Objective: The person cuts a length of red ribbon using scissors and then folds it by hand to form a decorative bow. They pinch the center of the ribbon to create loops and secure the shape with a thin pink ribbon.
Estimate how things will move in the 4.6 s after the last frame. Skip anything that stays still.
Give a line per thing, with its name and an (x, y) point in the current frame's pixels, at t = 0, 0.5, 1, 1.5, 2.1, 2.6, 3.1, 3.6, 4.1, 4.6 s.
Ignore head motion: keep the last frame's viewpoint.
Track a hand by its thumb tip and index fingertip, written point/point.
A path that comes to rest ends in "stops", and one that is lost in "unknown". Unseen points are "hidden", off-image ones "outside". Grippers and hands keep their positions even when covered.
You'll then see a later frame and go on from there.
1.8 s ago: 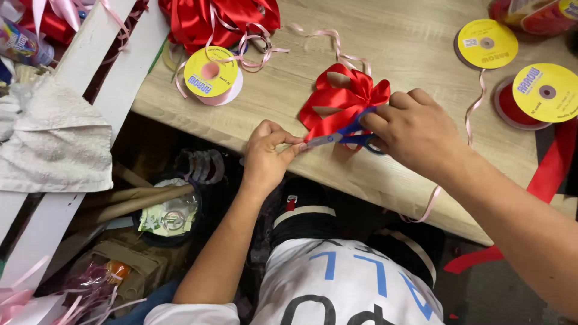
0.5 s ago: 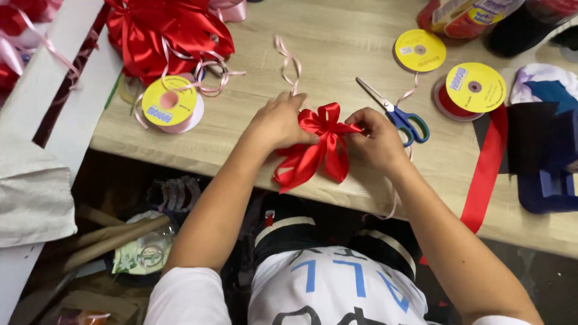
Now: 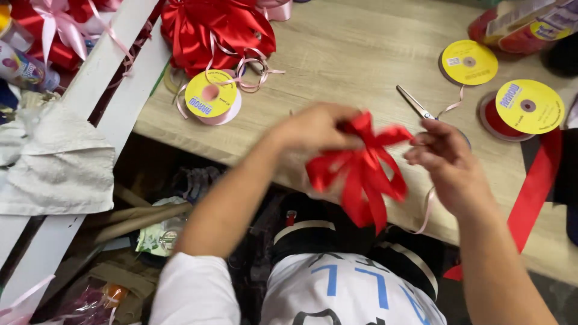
blue-handled scissors: (428, 116) (428, 116) (428, 116) (438, 121) (419, 105) (399, 86) stops
red ribbon bow: (363, 164) (326, 88) (294, 21) stops
length of wide red ribbon: (533, 194) (533, 194) (533, 194) (533, 194) (515, 219) (509, 223) (394, 204) (362, 199) (373, 223) (385, 249)
red ribbon spool with yellow label: (526, 109) (526, 109) (526, 109) (526, 109) (526, 109) (526, 109) (526, 109) (511, 111) (514, 115) (526, 111)
left hand: (359, 147)/(361, 134) outside (359, 129)/(361, 101) (463, 158)/(464, 126) (450, 147)/(446, 110) (454, 179)/(452, 158) (374, 216)/(380, 221) (217, 233)/(225, 229) unknown
right hand: (419, 157)/(424, 126) (500, 199)/(501, 171) (472, 196)/(478, 183) (463, 199)/(473, 182) (509, 234)/(527, 228) (492, 252)/(511, 241) (438, 251)/(439, 224) (522, 120)/(517, 111) (528, 118)/(522, 109) (543, 172)/(528, 154)

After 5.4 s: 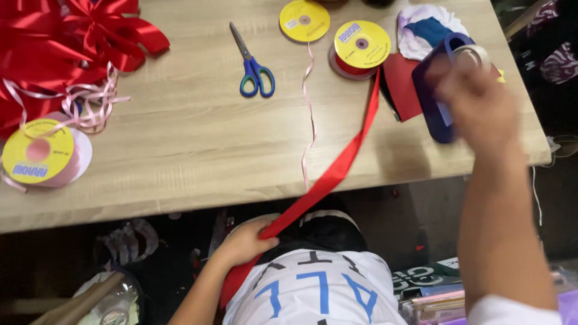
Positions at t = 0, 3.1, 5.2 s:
length of wide red ribbon: (321, 188) (344, 176) (344, 176)
white and teal cloth: (428, 31) outside (382, 7)
left hand: (276, 242)/(277, 232) (386, 10)/(379, 1) (227, 107)/(213, 73)
right hand: (444, 77)/(438, 69) outside unknown

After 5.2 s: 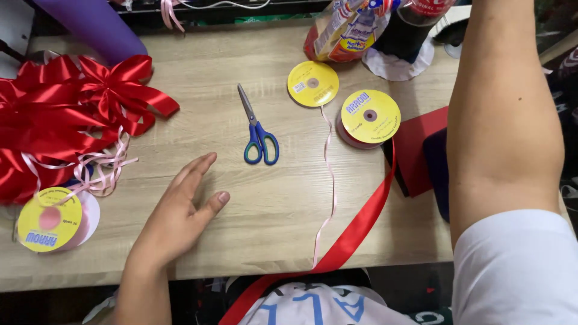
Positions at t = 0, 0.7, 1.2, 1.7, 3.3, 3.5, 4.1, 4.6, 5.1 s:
length of wide red ribbon: (354, 235) (354, 235) (354, 235) (354, 235) (164, 269) (263, 303) (352, 290) (296, 279) (329, 255)
red ribbon spool with yellow label: (368, 119) (368, 119) (368, 119) (368, 119) (368, 119) (368, 119) (368, 119) (360, 129) (361, 129)
left hand: (227, 196)/(216, 156) (209, 212)/(199, 173) (274, 247)/(265, 210) (283, 210)/(285, 204) outside outside (337, 316)/(346, 303) outside outside/(235, 317)

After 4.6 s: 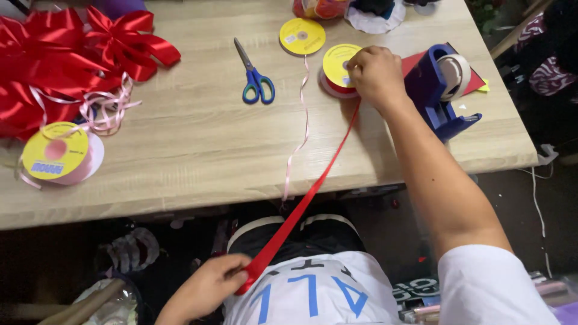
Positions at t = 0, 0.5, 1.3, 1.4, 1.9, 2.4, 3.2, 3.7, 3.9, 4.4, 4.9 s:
length of wide red ribbon: (294, 219) (323, 211) (290, 257) (289, 245) (292, 235) (300, 236) (319, 241) (319, 237) (317, 249) (320, 248) (300, 201)
left hand: (246, 276)/(254, 275) (236, 287)/(236, 266) (279, 254)/(279, 258) (283, 239)/(286, 243) (211, 237)/(204, 243) (272, 240)/(264, 240) (257, 246)/(253, 249) (241, 239)/(236, 243) (308, 250)/(302, 249) (315, 252)/(307, 246) (289, 214)/(286, 189)
right hand: (355, 68)/(348, 66) (355, 68)/(350, 67) (320, 256)/(302, 232) (317, 254)/(304, 239) (395, 226)/(396, 228) (368, 231)/(369, 233) (416, 239)/(410, 220) (432, 226)/(428, 222) (343, 257)/(328, 227) (326, 261)/(316, 235) (306, 208)/(306, 201)

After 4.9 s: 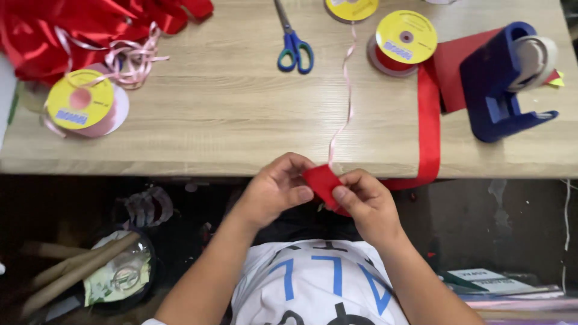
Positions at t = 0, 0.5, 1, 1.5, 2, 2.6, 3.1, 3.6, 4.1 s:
blue-handled scissors: (292, 40) (292, 40) (303, 45) (356, 170) (352, 215) (353, 214) (356, 217) (350, 212) (366, 209)
length of wide red ribbon: (323, 183) (277, 163) (263, 188) (288, 170) (308, 189) (309, 191) (314, 193) (317, 195) (311, 198)
left hand: (318, 197)/(316, 170) (272, 160)/(271, 150) (261, 187)/(261, 182) (291, 167)/(289, 163) (313, 187)/(311, 184) (313, 190)/(312, 188) (318, 191)/(317, 189) (322, 194)/(321, 192) (313, 193)/(312, 190)
right hand: (334, 192)/(334, 185) (322, 114)/(325, 104) (303, 63)/(320, 57) (367, 196)/(364, 188) (368, 246)/(359, 228) (367, 241)/(362, 229) (370, 247)/(362, 232) (361, 240)/(356, 226) (384, 237)/(368, 222)

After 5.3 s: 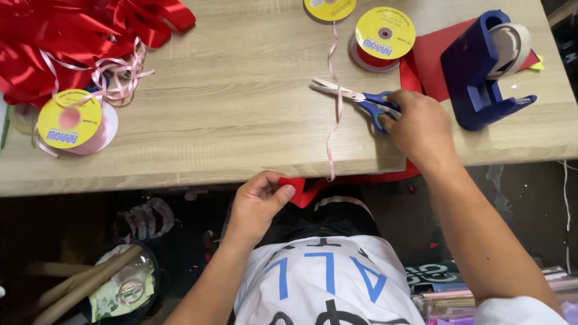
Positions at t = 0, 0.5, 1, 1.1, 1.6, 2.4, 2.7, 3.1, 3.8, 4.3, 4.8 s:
length of wide red ribbon: (296, 190) (324, 172) (321, 174) (324, 183) (325, 196) (349, 173) (347, 183) (338, 181) (333, 176) (336, 173) (350, 162)
left hand: (294, 188)/(290, 181) (322, 165)/(314, 158) (311, 178)/(321, 164) (315, 177)/(323, 167) (301, 175)/(306, 166) (324, 190)/(323, 185) (338, 206)/(338, 200) (317, 173)/(316, 168) (330, 186)/(322, 177) (333, 181)/(326, 178) (339, 183)/(330, 165)
right hand: (386, 119)/(391, 101) (320, 186)/(320, 162) (323, 182)/(322, 177) (325, 189)/(322, 183) (348, 218)/(344, 214) (369, 171)/(362, 172) (353, 175)/(347, 176) (347, 184)/(343, 178) (343, 174)/(342, 172) (345, 172)/(347, 171) (360, 161)/(360, 164)

